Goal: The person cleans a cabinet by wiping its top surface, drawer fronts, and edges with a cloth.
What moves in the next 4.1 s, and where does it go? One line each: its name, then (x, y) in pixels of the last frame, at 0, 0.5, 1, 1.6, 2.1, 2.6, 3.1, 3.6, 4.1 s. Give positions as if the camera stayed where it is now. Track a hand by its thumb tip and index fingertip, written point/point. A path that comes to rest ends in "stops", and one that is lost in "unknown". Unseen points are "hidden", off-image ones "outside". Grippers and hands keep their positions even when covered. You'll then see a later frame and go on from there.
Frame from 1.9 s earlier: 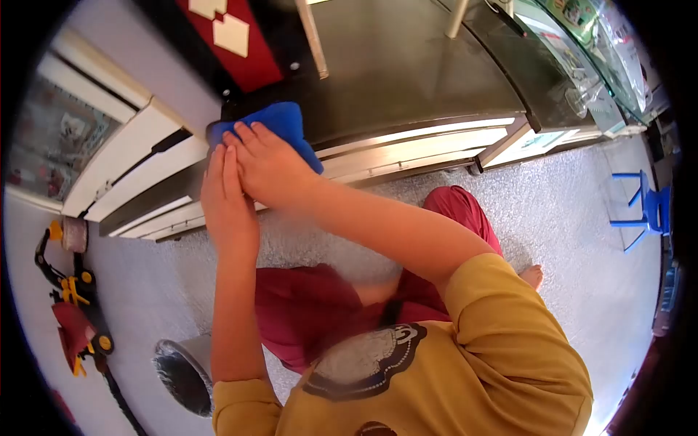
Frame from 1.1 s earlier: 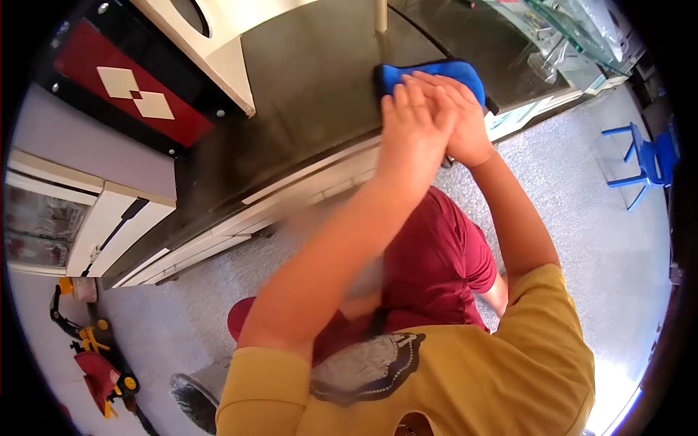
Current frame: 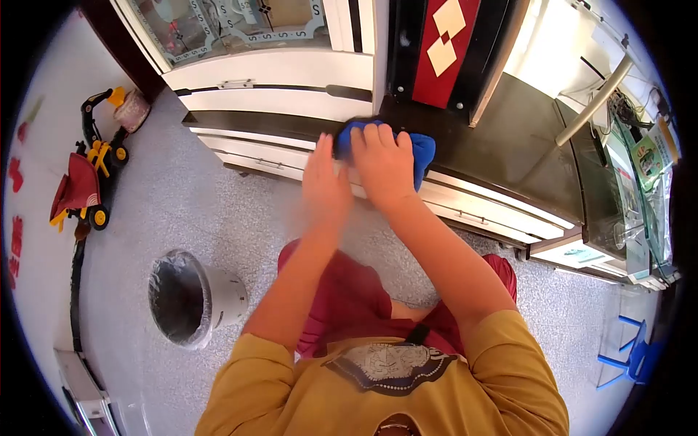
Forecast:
blue cleaning cloth: (386, 149) (367, 150) (270, 128) (196, 128) (207, 127) (287, 132) (289, 133) (204, 128) (190, 129)
left hand: (338, 167)/(329, 136) (360, 133)/(366, 143) (258, 120)/(259, 137) (195, 112)/(195, 116) (205, 115)/(202, 122) (282, 122)/(269, 139) (281, 119)/(267, 136) (195, 114)/(198, 130) (183, 120)/(181, 129)
right hand: (362, 156)/(360, 135) (394, 159)/(376, 132) (442, 139)/(435, 133) (444, 144)/(436, 137) (439, 139)/(434, 134) (441, 140)/(439, 135) (441, 145)/(436, 138) stops

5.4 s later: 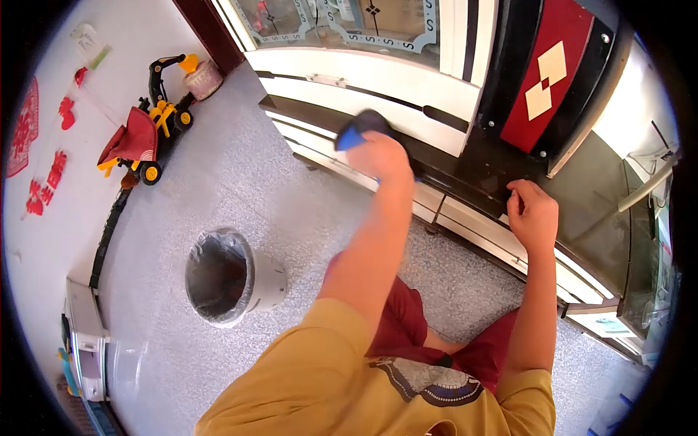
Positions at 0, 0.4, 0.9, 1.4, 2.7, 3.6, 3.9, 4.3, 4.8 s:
blue cleaning cloth: (372, 140) (297, 117) (342, 133) (459, 181) (590, 257) (489, 185) (540, 218) (602, 271) (589, 263)
left hand: (362, 134)/(360, 148) (289, 108)/(295, 121) (339, 125)/(333, 142) (460, 170)/(470, 171) (589, 264)/(602, 250) (469, 198)/(489, 173) (518, 225)/(547, 207) (594, 278)/(613, 264) (588, 266)/(602, 255)
right hand: (516, 193)/(513, 188) (513, 192)/(512, 186) (512, 189)/(513, 186) (478, 226)/(480, 202) (581, 282)/(605, 259) (488, 205)/(499, 183) (542, 239)/(553, 220) (598, 292)/(618, 277) (587, 281)/(606, 262)

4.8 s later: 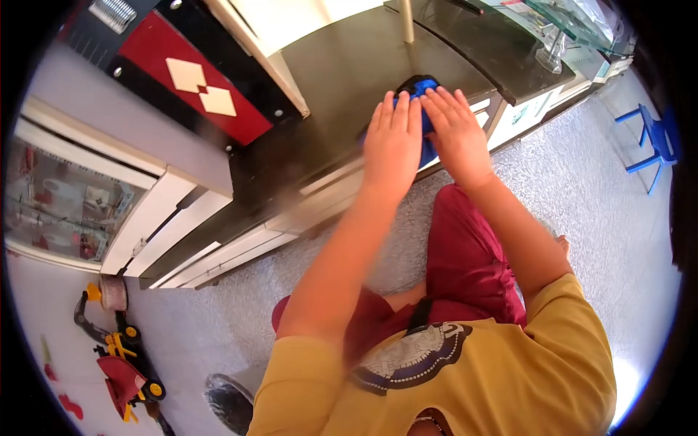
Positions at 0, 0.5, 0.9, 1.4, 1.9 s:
blue cleaning cloth: (411, 120) (283, 185) (265, 190) (374, 136) (433, 111)
left hand: (412, 125)/(412, 100) (281, 204)/(274, 171) (264, 215)/(255, 183) (376, 155)/(371, 117) (384, 109)/(400, 83)
right hand: (433, 131)/(424, 98) (296, 193)/(285, 169) (279, 204)/(267, 182) (399, 142)/(386, 116) (435, 149)/(434, 95)

